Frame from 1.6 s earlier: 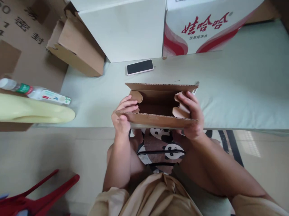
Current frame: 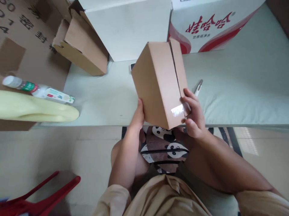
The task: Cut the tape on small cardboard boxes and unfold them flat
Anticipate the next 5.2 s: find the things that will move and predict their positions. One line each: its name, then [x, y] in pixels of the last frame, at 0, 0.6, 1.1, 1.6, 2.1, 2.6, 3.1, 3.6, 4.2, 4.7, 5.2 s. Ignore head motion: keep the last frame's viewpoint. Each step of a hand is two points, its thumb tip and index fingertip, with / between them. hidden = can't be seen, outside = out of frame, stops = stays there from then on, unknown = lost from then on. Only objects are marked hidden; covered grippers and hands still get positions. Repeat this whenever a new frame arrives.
small brown cardboard box: [160, 84] [169, 88] [168, 89] [167, 89] [168, 88] [167, 87] [165, 88] [166, 87] [167, 85] [172, 86] [170, 84]
white utility knife: [198, 89] [198, 89] [195, 93] [184, 124] [194, 129] [189, 129] [180, 129] [187, 135] [180, 126] [178, 129] [182, 133]
left hand: [138, 97]/[150, 98] [156, 114]/[161, 99] [155, 114]/[159, 100] [156, 113]/[161, 100] [166, 119]/[162, 100] [168, 116]/[160, 100] [166, 116]/[159, 100] [166, 116]/[159, 101] [166, 115]/[160, 99] [169, 116]/[163, 101] [166, 117]/[160, 101]
right hand: [185, 119]/[180, 96] [192, 100]/[187, 91] [196, 102]/[193, 97] [182, 132]/[179, 129] [190, 132]/[187, 130] [183, 135]/[181, 132] [178, 133]/[174, 130] [182, 138]/[180, 135] [175, 131]/[170, 130] [167, 135]/[166, 137] [171, 138]/[168, 142]

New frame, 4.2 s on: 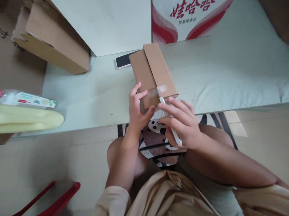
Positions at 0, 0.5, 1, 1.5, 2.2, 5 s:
small brown cardboard box: [153, 76] [159, 76] [158, 74] [150, 75] [150, 79] [135, 84]
white utility knife: [169, 118] [167, 122] [170, 125] [189, 90] [185, 98] [185, 98]
left hand: [155, 109]/[147, 92] [158, 109]/[151, 94] [156, 111]/[148, 94] [135, 102]/[127, 96] [124, 97]/[121, 91] [89, 93]/[110, 89]
right hand: [166, 125]/[160, 124] [158, 129]/[158, 132] [162, 133]/[159, 137] [175, 101]/[175, 91] [165, 104]/[167, 90] [177, 90]/[182, 96]

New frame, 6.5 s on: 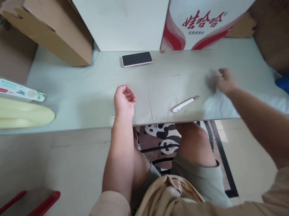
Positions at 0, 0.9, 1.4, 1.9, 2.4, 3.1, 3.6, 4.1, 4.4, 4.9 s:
small brown cardboard box: [54, 33] [54, 33] [58, 37] [69, 36] [153, 95] [161, 87] [154, 95] [155, 97] [152, 86] [146, 59]
left hand: [126, 86]/[127, 88] [115, 89]/[118, 92] [106, 91]/[112, 94] [96, 95]/[92, 96] [77, 91]/[90, 84] [113, 82]/[112, 90] [113, 88]/[122, 83] [74, 88]/[107, 88] [86, 87]/[102, 88] [100, 89]/[123, 102]

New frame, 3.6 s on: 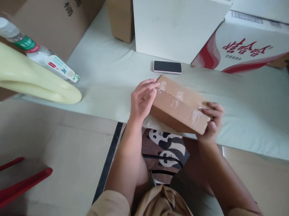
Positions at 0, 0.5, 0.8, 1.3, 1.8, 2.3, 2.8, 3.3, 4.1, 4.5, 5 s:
small brown cardboard box: [180, 105] [181, 107] [181, 96] [192, 72] [177, 95] [171, 101] [171, 100] [169, 101] [171, 100] [173, 103] [173, 103]
white utility knife: [203, 124] [203, 124] [203, 124] [203, 124] [203, 124] [201, 124] [215, 125] [217, 147] [204, 152] [200, 150] [198, 160]
left hand: [156, 89]/[161, 86] [126, 81]/[146, 87] [132, 82]/[142, 86] [142, 87]/[152, 104] [159, 112]/[158, 117] [161, 97]/[167, 92] [161, 97]/[167, 91] [161, 96]/[169, 92] [161, 96]/[168, 91] [163, 95]/[171, 90] [164, 96]/[170, 90]
right hand: [211, 123]/[201, 112] [200, 133]/[198, 121] [185, 128]/[192, 112] [188, 146]/[206, 117] [188, 123]/[185, 106] [195, 121]/[195, 112] [214, 131]/[211, 127] [200, 153]/[201, 144] [193, 151]/[187, 147] [192, 149]/[188, 144] [192, 160]/[192, 153]

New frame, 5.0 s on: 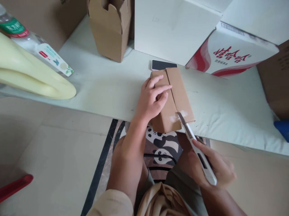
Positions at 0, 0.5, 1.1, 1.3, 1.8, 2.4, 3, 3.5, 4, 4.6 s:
small brown cardboard box: [171, 100] [171, 100] [169, 98] [170, 98] [171, 96] [172, 97] [170, 96] [169, 96] [177, 99] [175, 99]
white utility knife: [197, 149] [216, 161] [199, 147] [204, 149] [207, 147] [201, 123] [199, 115] [200, 115] [200, 115] hidden
left hand: [165, 92]/[171, 87] [165, 92]/[171, 87] [166, 91]/[170, 86] [166, 91]/[170, 85] [167, 90]/[170, 84] [166, 90]/[169, 84] [161, 88]/[165, 83] [148, 87]/[147, 90] [162, 100]/[154, 96] [154, 88]/[154, 91]
right hand: [193, 150]/[193, 142] [204, 159]/[206, 151] [193, 148]/[188, 139] [193, 151]/[190, 143] [192, 150]/[188, 143] unknown

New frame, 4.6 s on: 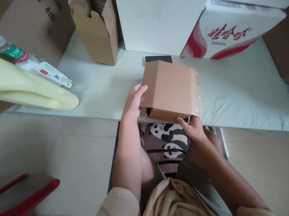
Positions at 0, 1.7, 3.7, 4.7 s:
small brown cardboard box: [171, 91] [187, 104] [196, 112] [207, 71]
left hand: [147, 85]/[148, 87] [158, 93]/[157, 91] [158, 97]/[160, 92] unknown
right hand: [176, 116]/[179, 113] [244, 118]/[241, 118] [249, 121]/[235, 116] [219, 101]/[229, 81]

